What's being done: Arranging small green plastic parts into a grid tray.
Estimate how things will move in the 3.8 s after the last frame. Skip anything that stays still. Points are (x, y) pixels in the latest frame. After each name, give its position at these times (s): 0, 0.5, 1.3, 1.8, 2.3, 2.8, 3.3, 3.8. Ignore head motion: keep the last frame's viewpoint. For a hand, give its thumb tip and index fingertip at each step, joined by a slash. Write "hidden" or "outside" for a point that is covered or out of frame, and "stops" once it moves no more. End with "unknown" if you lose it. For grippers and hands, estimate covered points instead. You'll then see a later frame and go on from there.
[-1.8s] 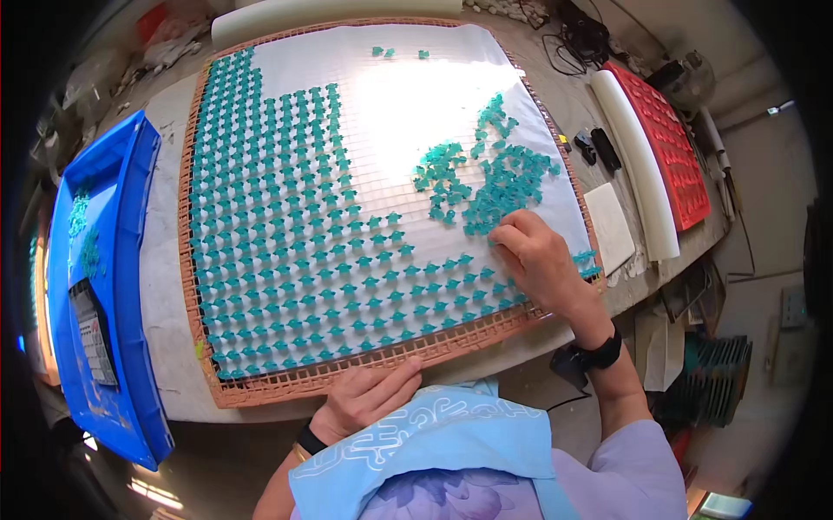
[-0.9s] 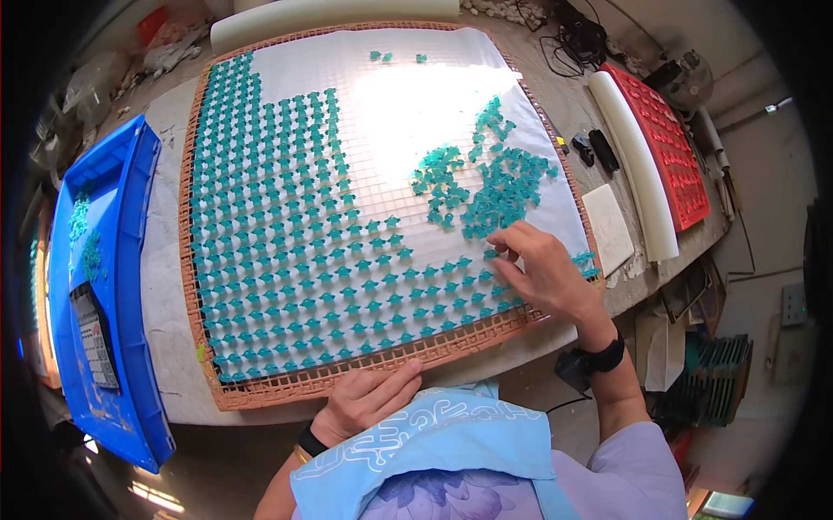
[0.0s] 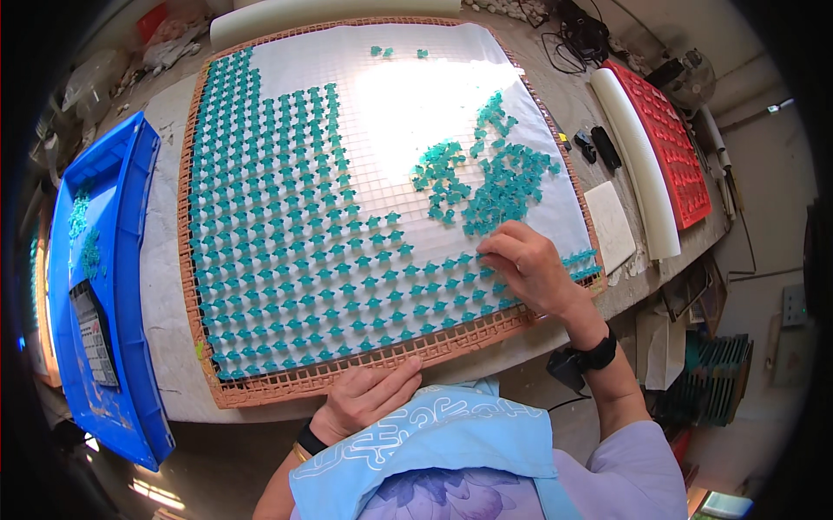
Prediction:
small green plastic part: hidden (530, 232) (497, 236) (510, 263) (502, 268) stops
small green plastic part: hidden hidden hidden (518, 229) (518, 229) (517, 230) (523, 246) (521, 246)
right hand: (487, 261)/(484, 252) (532, 241)/(530, 228) (512, 251)/(502, 240) (517, 267)/(517, 259) (510, 273)/(508, 264) (524, 239)/(526, 229) (525, 255)/(529, 245) (526, 252)/(528, 243)

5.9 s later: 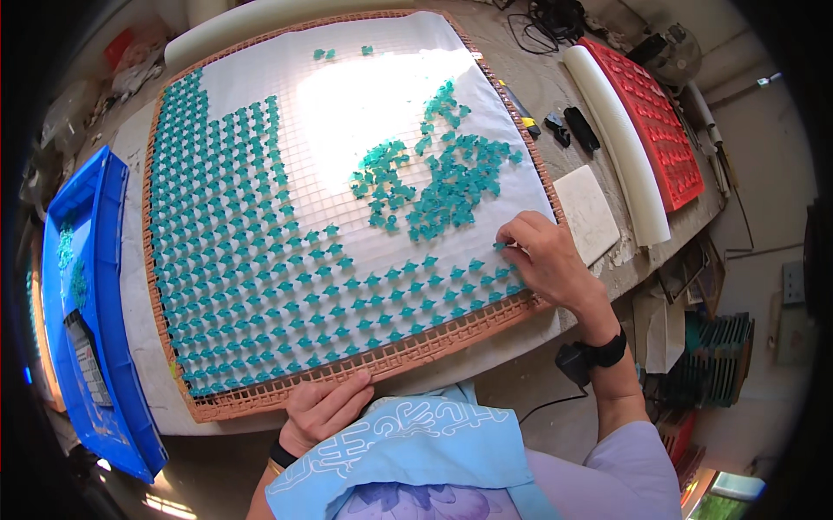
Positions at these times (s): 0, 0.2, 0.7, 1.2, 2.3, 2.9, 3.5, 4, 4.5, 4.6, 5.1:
small green plastic part: hidden hidden hidden (464, 219) (480, 220) (499, 228) (509, 244) (505, 252) stops
small green plastic part: hidden hidden hidden hidden hidden hidden hidden (492, 190) (498, 190) (506, 192) (530, 224)
right hand: (511, 249)/(504, 238) (511, 253)/(511, 243) (501, 259)/(500, 250) (470, 226)/(470, 216) (486, 228)/(491, 222) (511, 235)/(509, 222) (516, 247)/(516, 238) (512, 253)/(513, 243) (501, 198)/(502, 186) (511, 202)/(511, 190) (541, 227)/(540, 221)

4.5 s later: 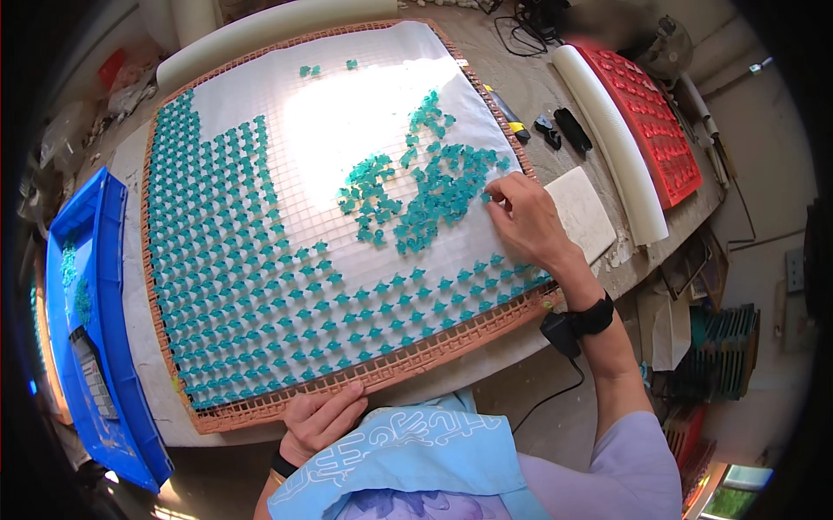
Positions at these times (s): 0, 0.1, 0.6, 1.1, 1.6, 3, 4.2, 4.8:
small green plastic part: (487, 198) (495, 199) (520, 231) (506, 234) (510, 252) hidden (510, 253) (510, 253)
small green plastic part: hidden hidden hidden hidden hidden (461, 210) (484, 208) (526, 235)
right hand: (491, 205)/(491, 193) (501, 208)/(500, 197) (532, 233)/(531, 227) (515, 238)/(512, 227) (519, 252)/(517, 245) (476, 217)/(470, 207) (494, 212)/(491, 200) (537, 235)/(536, 227)

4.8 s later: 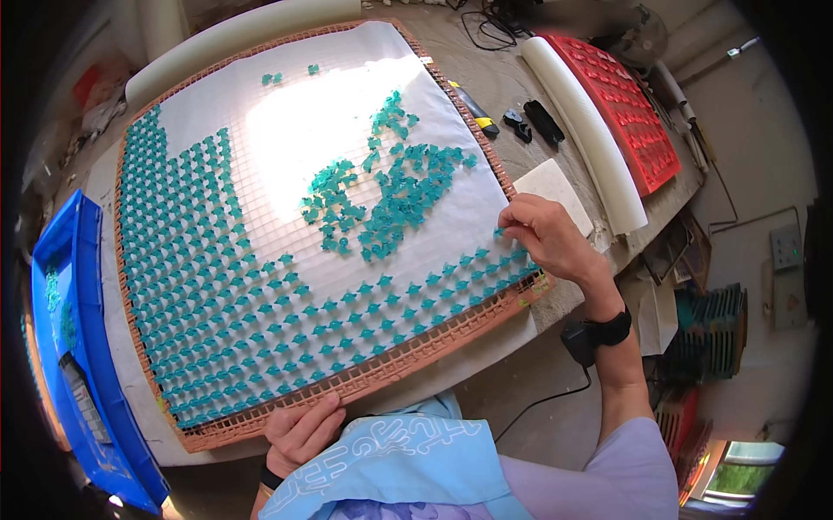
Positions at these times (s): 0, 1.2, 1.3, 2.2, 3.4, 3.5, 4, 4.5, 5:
small green plastic part: hidden (457, 182) (454, 184) (461, 180) (504, 241) stops
small green plastic part: (469, 161) (469, 161) (469, 161) (469, 161) (469, 161) (469, 161) (474, 158) (476, 171) (477, 186)
right hand: (510, 233)/(509, 224) (458, 190)/(455, 175) (457, 193)/(455, 181) (463, 185)/(466, 178) (512, 243)/(511, 235) (514, 244)/(511, 234) (472, 168)/(465, 149) (486, 177)/(483, 168) (484, 193)/(480, 182)

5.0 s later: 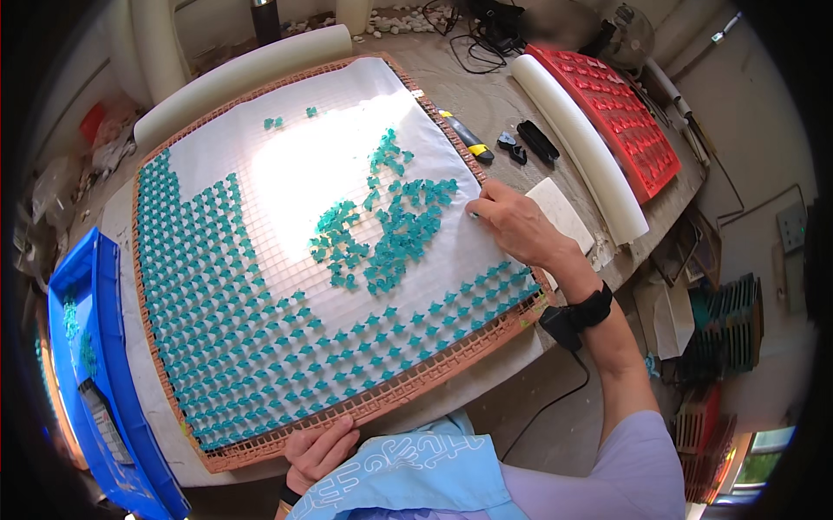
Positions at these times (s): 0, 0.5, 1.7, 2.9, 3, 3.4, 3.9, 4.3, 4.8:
small green plastic part: (474, 213) (493, 221) (513, 260) hidden hidden hidden hidden hidden hidden
small green plastic part: hidden hidden hidden (416, 271) (416, 269) (395, 284) (412, 280) (413, 295) (412, 301)
right hand: (482, 220)/(477, 209) (499, 224)/(498, 217) (515, 252)/(506, 237) (429, 269)/(423, 267) (427, 267)/(423, 262) (407, 285)/(399, 278) (431, 289)/(423, 277) (426, 296)/(422, 289) (427, 296)/(422, 286)

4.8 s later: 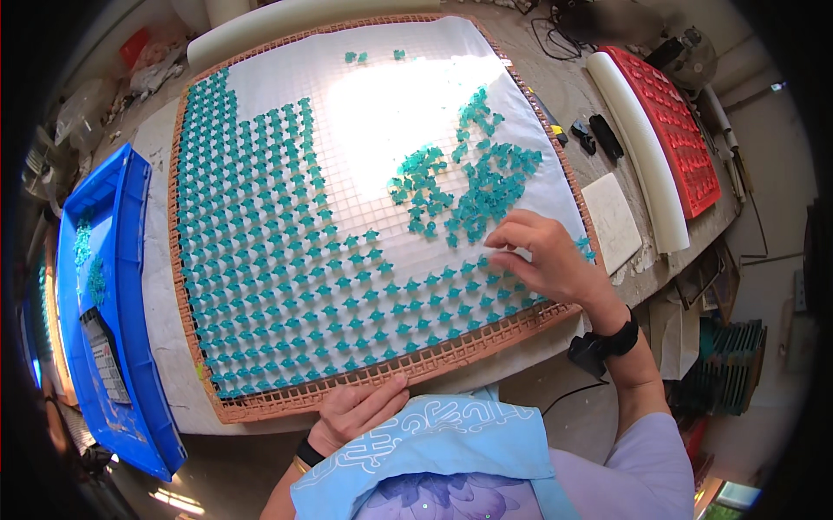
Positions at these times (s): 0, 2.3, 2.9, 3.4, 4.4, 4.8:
small green plastic part: hidden (489, 223) (518, 232) stops
right hand: (497, 260)/(495, 248) (498, 226)/(494, 215) (529, 229)/(523, 224) (529, 233)/(515, 219) (520, 245)/(514, 234) (519, 244)/(518, 234)

